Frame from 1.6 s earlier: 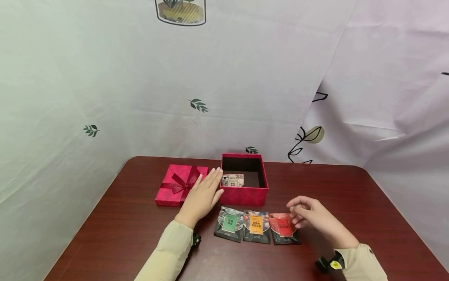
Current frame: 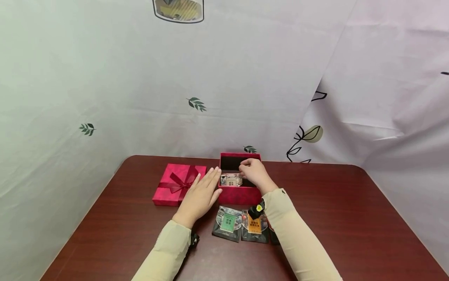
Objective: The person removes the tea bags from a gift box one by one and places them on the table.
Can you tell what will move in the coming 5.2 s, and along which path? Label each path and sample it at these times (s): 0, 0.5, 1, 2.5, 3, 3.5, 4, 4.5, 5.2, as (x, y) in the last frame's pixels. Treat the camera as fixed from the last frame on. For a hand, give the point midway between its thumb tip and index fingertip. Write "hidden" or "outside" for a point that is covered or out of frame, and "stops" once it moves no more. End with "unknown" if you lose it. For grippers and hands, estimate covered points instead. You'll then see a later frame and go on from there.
beige tea bag: (231, 180) (231, 180) (231, 180) (232, 175) (233, 172) (246, 167) (259, 165) (274, 166) (277, 177)
right hand: (238, 166) (237, 169) (237, 169) (235, 170) (237, 166) (253, 162) (269, 160) (282, 160) (286, 173)

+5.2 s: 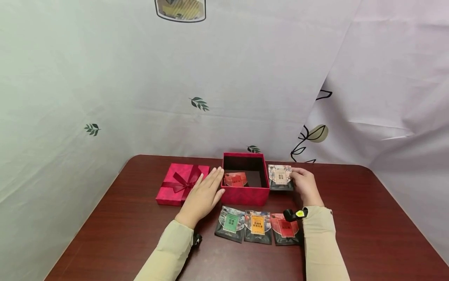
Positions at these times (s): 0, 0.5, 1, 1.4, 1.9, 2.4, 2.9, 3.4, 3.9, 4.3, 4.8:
beige tea bag: (281, 177) (278, 185) stops
right hand: (290, 173) (284, 180) (282, 183) (283, 179) (278, 167) (261, 165) (245, 172) (242, 173) (240, 172) (240, 178) (239, 178)

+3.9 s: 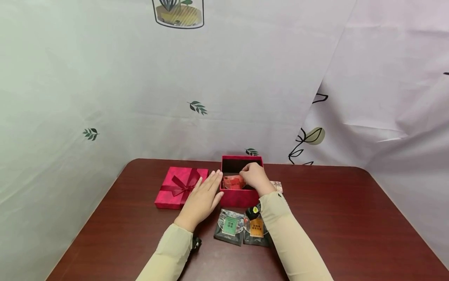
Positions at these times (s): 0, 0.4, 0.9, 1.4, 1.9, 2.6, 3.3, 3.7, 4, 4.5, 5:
red tea bag: (234, 183) (234, 183) (233, 183) (232, 181) (232, 180) (233, 174) (245, 169) (254, 167) (263, 166) (287, 167) (293, 175)
right hand: (238, 175) (239, 181) (238, 181) (235, 178) (233, 177) (236, 170) (252, 166) (264, 165) (275, 163) (298, 162) (304, 171)

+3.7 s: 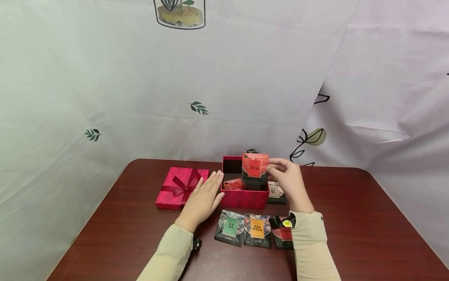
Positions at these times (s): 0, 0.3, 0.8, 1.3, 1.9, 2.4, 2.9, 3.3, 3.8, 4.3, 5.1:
red tea bag: (255, 168) (265, 166) (288, 167) (295, 176) (298, 186) (296, 191) stops
right hand: (265, 165) (276, 164) (299, 163) (305, 172) (308, 181) (307, 186) (308, 187) (307, 183) (294, 170) (277, 165) (248, 172)

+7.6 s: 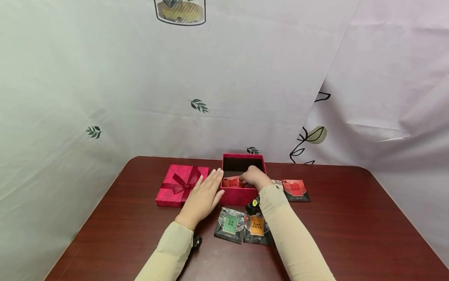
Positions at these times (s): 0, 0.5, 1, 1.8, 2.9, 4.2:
red tea bag: (232, 183) (233, 181) (236, 178) (250, 170) (302, 171) (320, 190)
right hand: (237, 182) (237, 179) (237, 170) (256, 163) (313, 162) (330, 182)

